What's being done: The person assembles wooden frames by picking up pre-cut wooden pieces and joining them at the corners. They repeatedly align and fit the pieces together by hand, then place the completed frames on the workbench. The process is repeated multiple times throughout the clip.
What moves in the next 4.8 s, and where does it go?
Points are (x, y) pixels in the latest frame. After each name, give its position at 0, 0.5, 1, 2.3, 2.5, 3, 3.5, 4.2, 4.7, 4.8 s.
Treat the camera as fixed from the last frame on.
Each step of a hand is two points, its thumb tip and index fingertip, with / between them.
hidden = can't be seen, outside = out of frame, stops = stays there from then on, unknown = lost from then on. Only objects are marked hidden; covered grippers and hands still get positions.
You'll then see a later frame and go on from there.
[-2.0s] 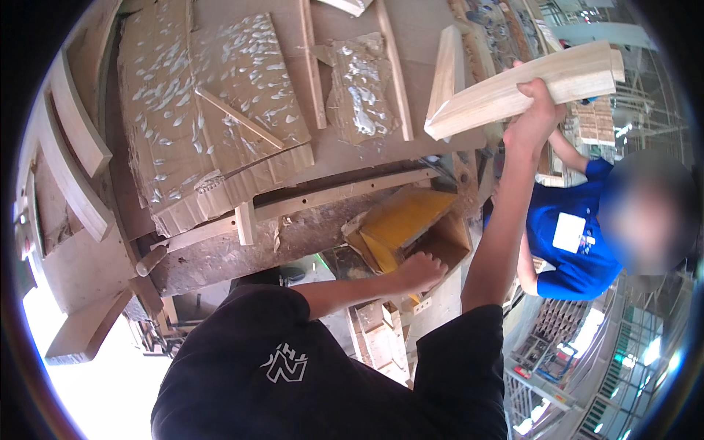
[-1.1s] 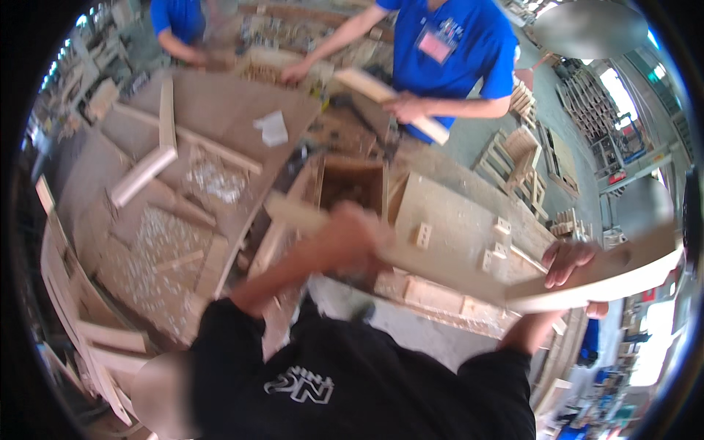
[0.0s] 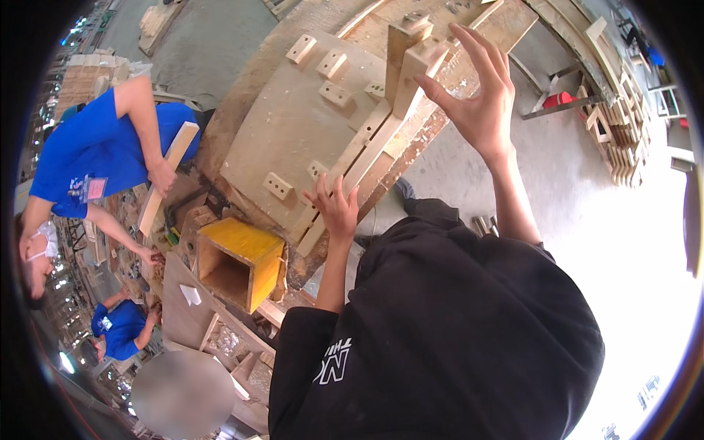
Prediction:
L-shaped wooden frame: (387, 130) (389, 129) (393, 127) (310, 148) (250, 110) (306, 167) (364, 74) outside outside outside
left hand: (357, 187)/(339, 175) (338, 211)/(291, 230) (326, 223)/(299, 245) (315, 263)/(293, 231) (239, 226)/(207, 202) (107, 164)/(99, 180) (208, 4)/outside (336, 151)/(321, 148) (329, 162)/(321, 161) (326, 166)/(319, 164)
right hand: (422, 79)/(455, 28) (412, 55)/(450, 19) (394, 68)/(449, 21) (479, 138)/(470, 135) (484, 97)/(477, 54) (482, 97)/(469, 42) (472, 119)/(495, 39) (526, 1)/outside outside outside

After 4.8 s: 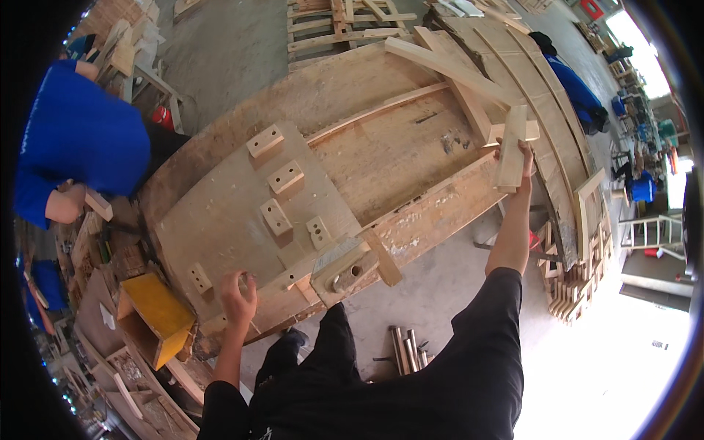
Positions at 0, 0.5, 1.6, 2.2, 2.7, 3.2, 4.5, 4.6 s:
L-shaped wooden frame: (112, 372) (112, 372) (112, 372) (120, 363) (117, 371) (117, 375) (167, 384) (182, 377)
left hand: (250, 278)/(244, 274) (259, 278)/(251, 273) (113, 348)/(112, 350) (128, 401)/(136, 400) (108, 396)/(113, 401) (97, 382)/(104, 392) (193, 383)/(180, 372) (211, 374)/(198, 364)
right hand: (518, 138)/(497, 136) (531, 111)/(530, 106) (334, 194)/(370, 176) (247, 177)/(297, 168) (70, 226)/(75, 202) (95, 391)/(80, 380) unknown

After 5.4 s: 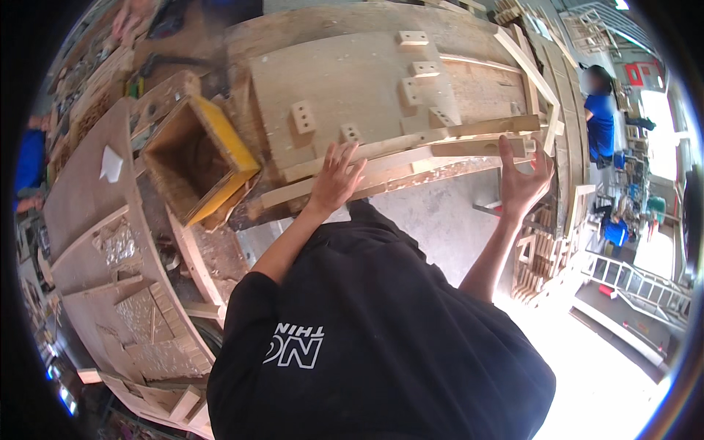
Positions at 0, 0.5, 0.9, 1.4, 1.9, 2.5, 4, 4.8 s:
L-shaped wooden frame: (412, 161) (438, 149) (426, 155) (414, 163) (424, 166) (435, 164) (434, 161) (448, 167)
left hand: (361, 180)/(363, 160) (383, 174)/(390, 156) (311, 196)/(282, 175) (313, 194)/(283, 172) (322, 192)/(298, 162) (343, 185)/(350, 165) (316, 191)/(285, 176) (390, 185)/(397, 161)
right hand: (502, 142)/(538, 142) (523, 141)/(556, 141) (510, 131)/(554, 137) (509, 123)/(557, 134) (514, 129)/(560, 139) (518, 130)/(556, 129) (510, 127)/(548, 138) (520, 232)/(510, 226)

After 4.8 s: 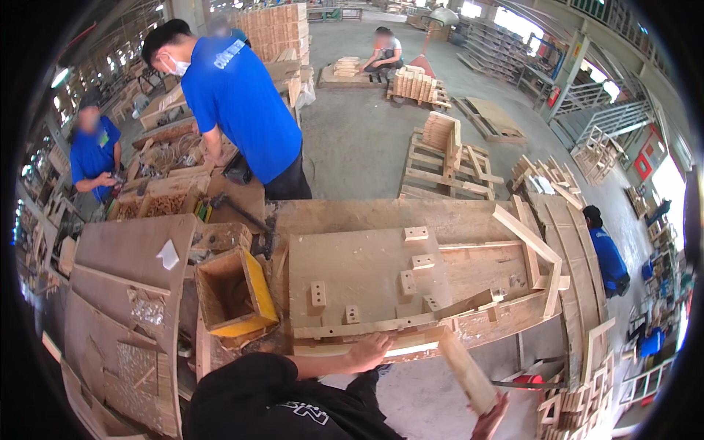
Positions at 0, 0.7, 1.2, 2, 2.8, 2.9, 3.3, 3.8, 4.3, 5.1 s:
L-shaped wooden frame: (429, 342) (292, 276) (199, 261) (183, 213) (185, 344) (185, 344) (273, 308) (570, 286) (577, 263) (553, 252)
left hand: (384, 356)/(393, 337) (245, 335)/(234, 297) (182, 335)/(161, 300) (147, 298)/(144, 276) (118, 263)/(110, 263) (122, 255)/(113, 253) (205, 211)/(180, 220) (348, 261)/(360, 259) (350, 313)/(350, 305) (379, 350)/(374, 338)
right hand: (506, 393)/(497, 389) (391, 350)/(402, 339) (312, 324)/(331, 306) (307, 315)/(333, 286) (251, 362)/(231, 316) (248, 366)/(238, 320) (371, 369)/(420, 328) (549, 339)/(568, 328) (568, 300)/(556, 292) (541, 285)/(542, 272)

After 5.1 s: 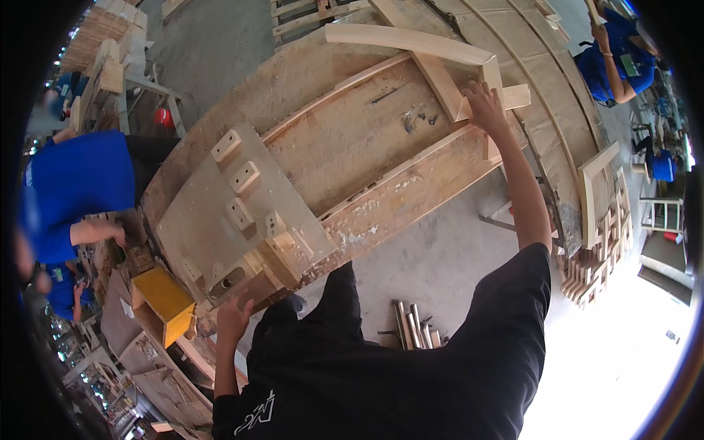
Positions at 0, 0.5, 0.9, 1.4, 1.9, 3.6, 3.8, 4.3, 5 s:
L-shaped wooden frame: (473, 56) (463, 58) (449, 70) (128, 348) stops
L-shaped wooden frame: (453, 102) (444, 107) (418, 109) (391, 112) (391, 112) (391, 112) (391, 112) (391, 112) hidden
left hand: (251, 304)/(244, 293) (247, 312)/(240, 302) (246, 309)/(239, 301) (235, 310)/(231, 305) (158, 303)/(152, 301) (139, 284)/(141, 285) (136, 286)/(139, 287) (136, 285)/(139, 286) (122, 304)/(126, 301)
right hand: (472, 110)/(465, 90) (469, 126)/(461, 102) (436, 130)/(435, 105) (378, 175)/(391, 150) (154, 330)/(157, 299) (219, 243)/(233, 240) (215, 244)/(230, 239) (224, 241)/(237, 235) (225, 236)/(236, 231)

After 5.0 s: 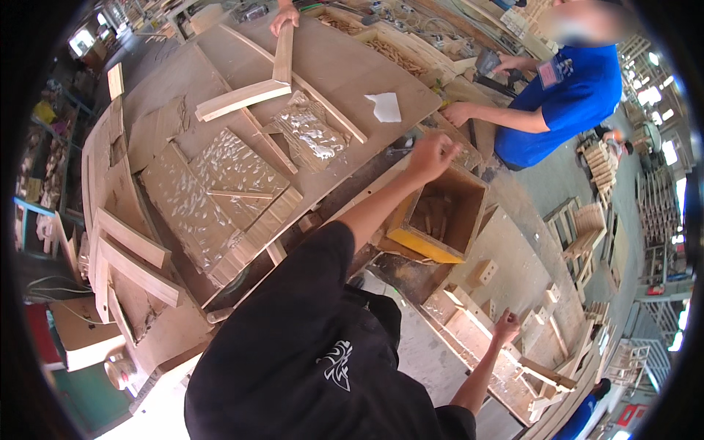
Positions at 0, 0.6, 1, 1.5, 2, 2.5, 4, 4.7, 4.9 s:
L-shaped wooden frame: (280, 79) (288, 75) (273, 81) (282, 110) (310, 142) (479, 189) (513, 362) (522, 363) (518, 360)
left hand: (459, 146)/(450, 146) (228, 87)/(228, 111) (221, 50)/(213, 67) (291, 40)/(270, 35) (396, 80)/(349, 54) (361, 133)/(387, 87) (448, 314)/(463, 282) (433, 318)/(443, 287) (432, 323)/(443, 289)
right hand: (508, 306)/(508, 312) (528, 294)/(527, 300) (566, 228)/(566, 229) (454, 130)/(464, 119) (339, 55)/(371, 53) (641, 94)/(639, 80) (526, 375)/(524, 382) (555, 384)/(561, 403) (552, 386)/(560, 406)

